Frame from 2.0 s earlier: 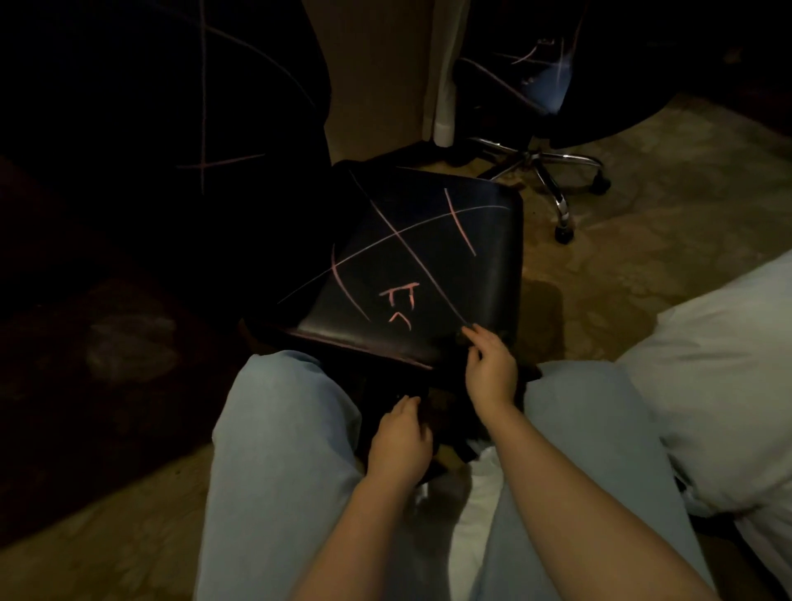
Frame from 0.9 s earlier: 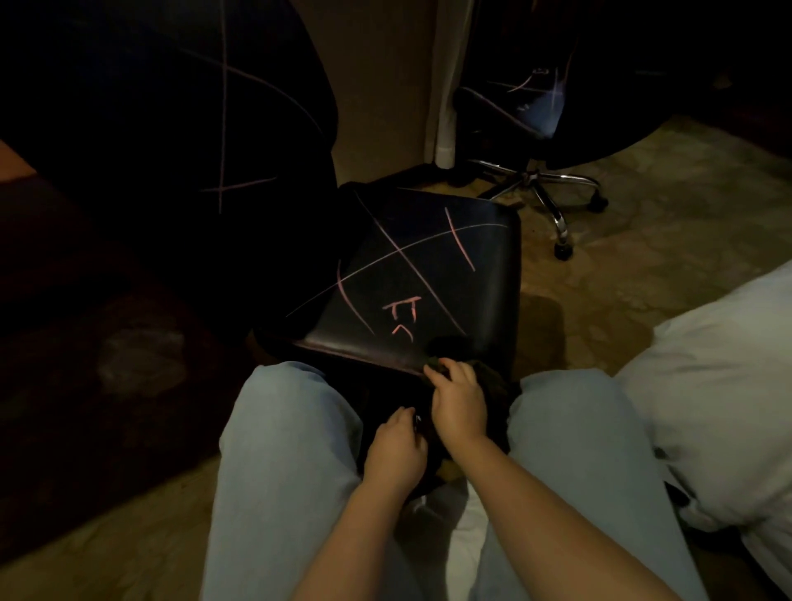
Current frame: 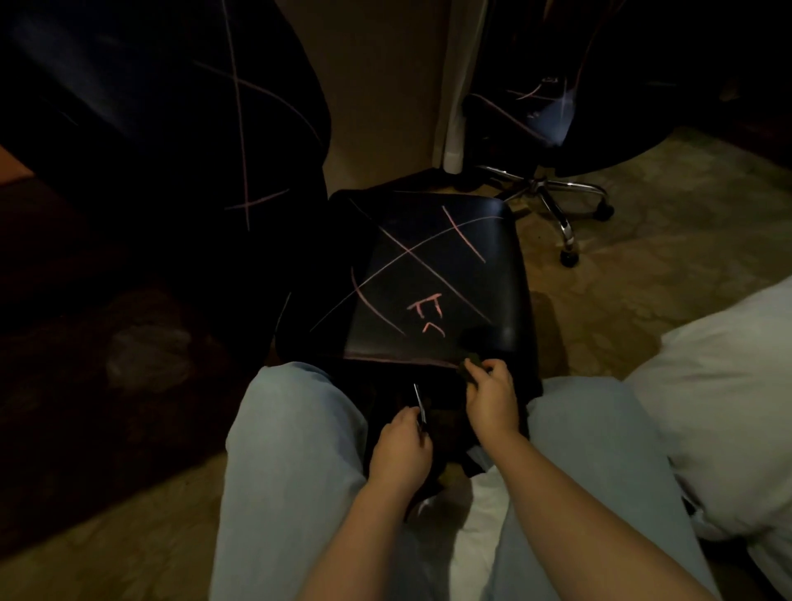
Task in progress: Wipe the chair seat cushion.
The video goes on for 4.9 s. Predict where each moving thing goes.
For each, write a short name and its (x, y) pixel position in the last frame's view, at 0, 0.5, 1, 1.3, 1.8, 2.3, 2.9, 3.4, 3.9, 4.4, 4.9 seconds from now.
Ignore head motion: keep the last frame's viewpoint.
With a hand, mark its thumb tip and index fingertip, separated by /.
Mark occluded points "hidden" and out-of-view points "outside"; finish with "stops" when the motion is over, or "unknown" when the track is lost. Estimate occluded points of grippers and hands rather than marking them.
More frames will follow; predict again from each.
dark green cloth: (495, 387) (520, 398) (478, 390) (510, 397) (478, 387) (513, 394) (483, 385) (529, 393) (494, 369) (522, 366) (500, 350)
left hand: (422, 426)/(421, 405) (436, 424)/(429, 397) (425, 425)/(423, 401) (436, 424)/(428, 396) (430, 428)/(426, 403) (436, 423)/(428, 396) (428, 425)/(427, 405) (438, 422)/(430, 394) (409, 395)/(400, 365) (367, 337)/(368, 315) (357, 336)/(358, 321)
right hand: (474, 385)/(470, 361) (515, 393)/(509, 374) (452, 384)/(447, 368) (503, 389)/(496, 373) (455, 374)/(451, 358) (504, 385)/(500, 368) (460, 377)/(454, 360) (533, 377)/(532, 362) (469, 370)/(459, 347) (518, 358)/(515, 341) (458, 349)/(447, 325)

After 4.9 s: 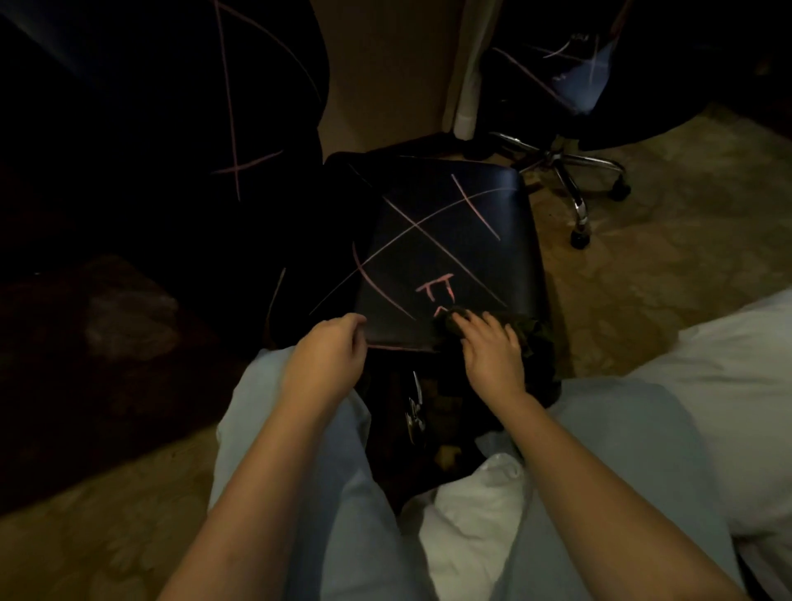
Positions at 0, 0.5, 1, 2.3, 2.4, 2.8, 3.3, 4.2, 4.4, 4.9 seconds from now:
dark green cloth: (514, 343) (513, 336) (500, 325) (534, 341) (538, 340) (498, 321) (539, 337) (528, 362) (533, 358) (506, 344)
left hand: (359, 325)/(361, 306) (367, 321)/(367, 304) (363, 323)/(363, 307) (371, 326)/(369, 312) (372, 325)/(371, 312) (373, 325)/(373, 310) (375, 323)/(375, 306) (352, 351)/(352, 340) (337, 364)/(339, 341) (323, 360)/(323, 335)
right hand: (467, 340)/(457, 312) (468, 331)/(467, 300) (443, 328)/(445, 302) (539, 341)/(531, 316) (550, 342)/(543, 320) (462, 330)/(441, 304) (548, 340)/(541, 318) (533, 370)/(521, 337) (536, 373)/(528, 337) (482, 366)/(462, 328)

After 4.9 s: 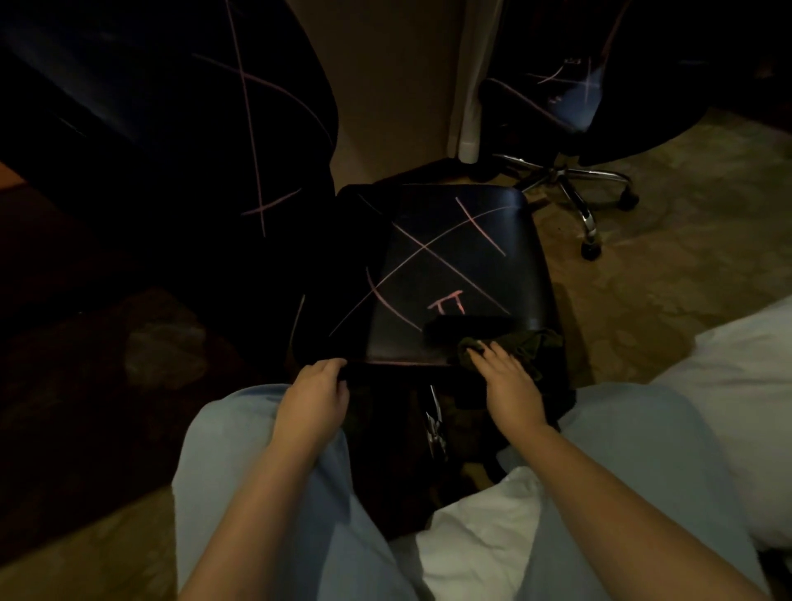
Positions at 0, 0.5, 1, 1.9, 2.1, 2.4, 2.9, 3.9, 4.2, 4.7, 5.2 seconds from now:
dark green cloth: (517, 356) (551, 358) (533, 351) (505, 363) (536, 365) (501, 362) (515, 365) (539, 362) (503, 361) (485, 360) (472, 367)
left hand: (343, 377)/(342, 354) (328, 389)/(329, 366) (333, 386)/(331, 363) (344, 403)/(328, 372) (344, 404)/(327, 375) (347, 406)/(332, 378) (351, 404)/(335, 378) (356, 412)/(341, 382) (361, 406)/(350, 383) (351, 387)/(347, 374) (359, 383)/(359, 366)
right hand: (495, 378)/(473, 342) (546, 376)/(539, 339) (531, 368)/(518, 338) (499, 367)/(496, 349) (536, 370)/(531, 351) (498, 367)/(494, 350) (517, 372)/(509, 355) (543, 370)/(537, 351) (497, 367)/(494, 347) (480, 368)/(476, 350) (463, 375)/(462, 354)

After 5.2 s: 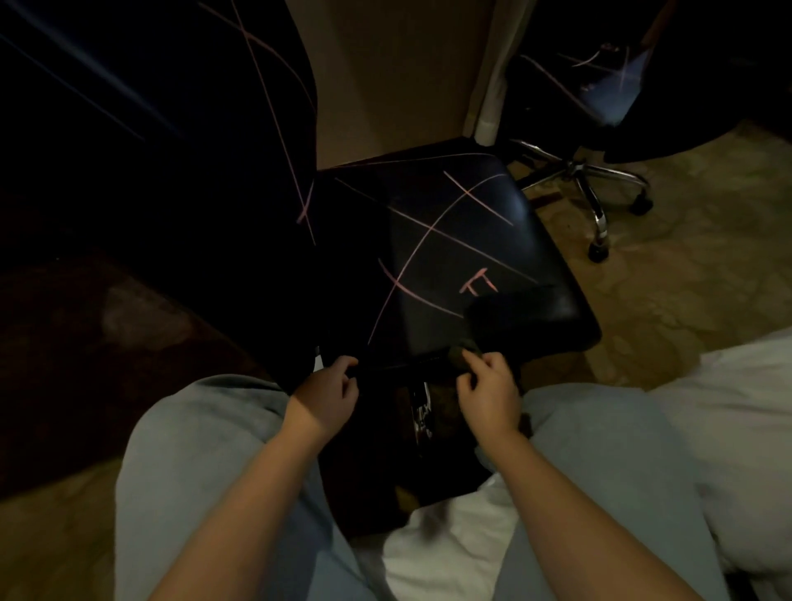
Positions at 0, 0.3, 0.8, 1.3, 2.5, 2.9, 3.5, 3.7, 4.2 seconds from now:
dark green cloth: (474, 367) (451, 372) (490, 372) (499, 369) (486, 373) (418, 387) (464, 373) (427, 385) (507, 368)
right hand: (464, 374)/(465, 351) (440, 389)/(443, 358) (476, 388)/(488, 353) (483, 387)/(496, 351) (475, 393)/(481, 356) (408, 406)/(403, 363) (453, 394)/(455, 354) (416, 402)/(408, 362) (499, 384)/(504, 347)

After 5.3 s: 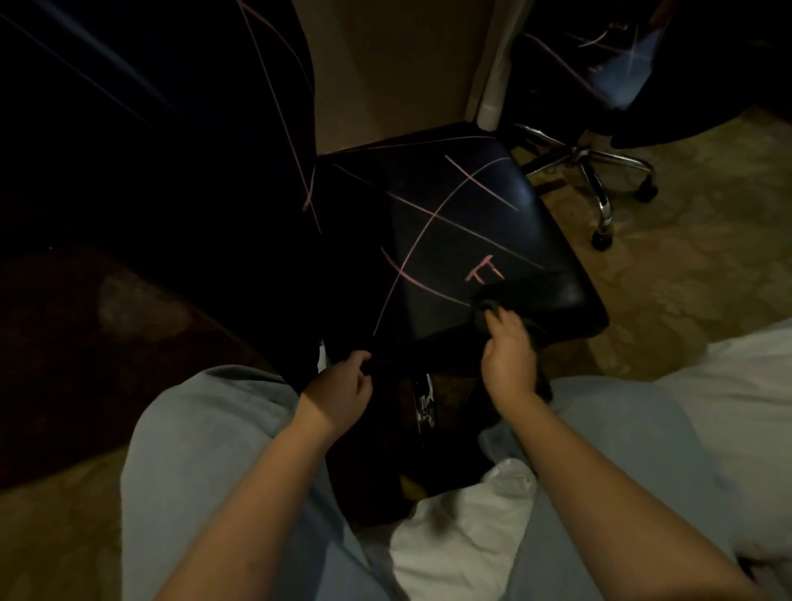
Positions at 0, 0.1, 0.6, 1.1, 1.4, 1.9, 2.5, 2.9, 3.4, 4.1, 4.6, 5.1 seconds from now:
dark green cloth: (510, 325) (486, 339) (502, 317) (468, 328) (481, 324) (511, 326) (479, 352) (452, 352) (484, 355) (419, 376) (445, 362) (404, 369)
left hand: (369, 373)/(368, 350) (368, 371)/(368, 349) (370, 369)/(369, 347) (368, 366)/(367, 344) (369, 365)/(368, 342) (363, 362)/(362, 342) (357, 382)/(347, 352) (356, 387)/(342, 346) (353, 386)/(338, 344) (350, 389)/(341, 344) (351, 387)/(340, 344) (347, 386)/(334, 341)
right hand: (498, 345)/(490, 315) (458, 349)/(447, 314) (495, 324)/(482, 293) (406, 323)/(402, 292) (436, 318)/(425, 296) (495, 326)/(491, 303) (487, 365)/(471, 343) (446, 359)/(441, 341) (482, 351)/(477, 339) (394, 381)/(388, 366) (438, 364)/(430, 358) (371, 372)/(367, 357)

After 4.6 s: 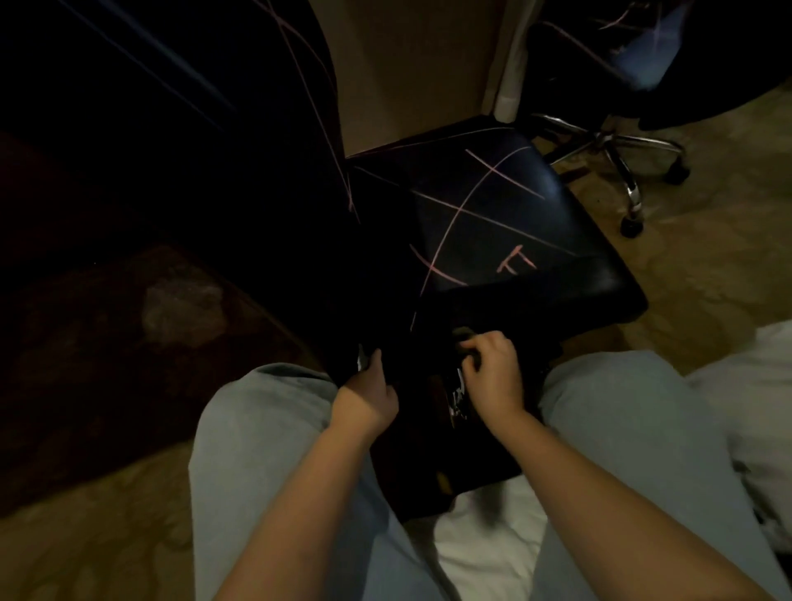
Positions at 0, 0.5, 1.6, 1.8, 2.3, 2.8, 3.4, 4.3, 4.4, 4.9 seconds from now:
dark green cloth: (480, 354) (440, 363) (470, 320) (478, 331) (442, 328) (520, 311) (473, 338) (452, 342) (453, 340) (443, 328)
left hand: (389, 382)/(375, 341) (385, 381)/(370, 338) (390, 365)/(389, 336) (392, 365)/(390, 336) (387, 368)/(390, 345) (393, 366)/(389, 339) (389, 366)/(387, 342) (371, 362)/(371, 347) (373, 362)/(372, 342) (376, 354)/(363, 312)
right hand: (473, 357)/(466, 351) (407, 367)/(403, 352) (453, 313)/(446, 301) (463, 336)/(455, 314) (405, 321)/(394, 286) (520, 319)/(506, 289) (419, 342)/(407, 311) (388, 361)/(367, 340) (389, 347)/(370, 327) (384, 340)/(364, 320)

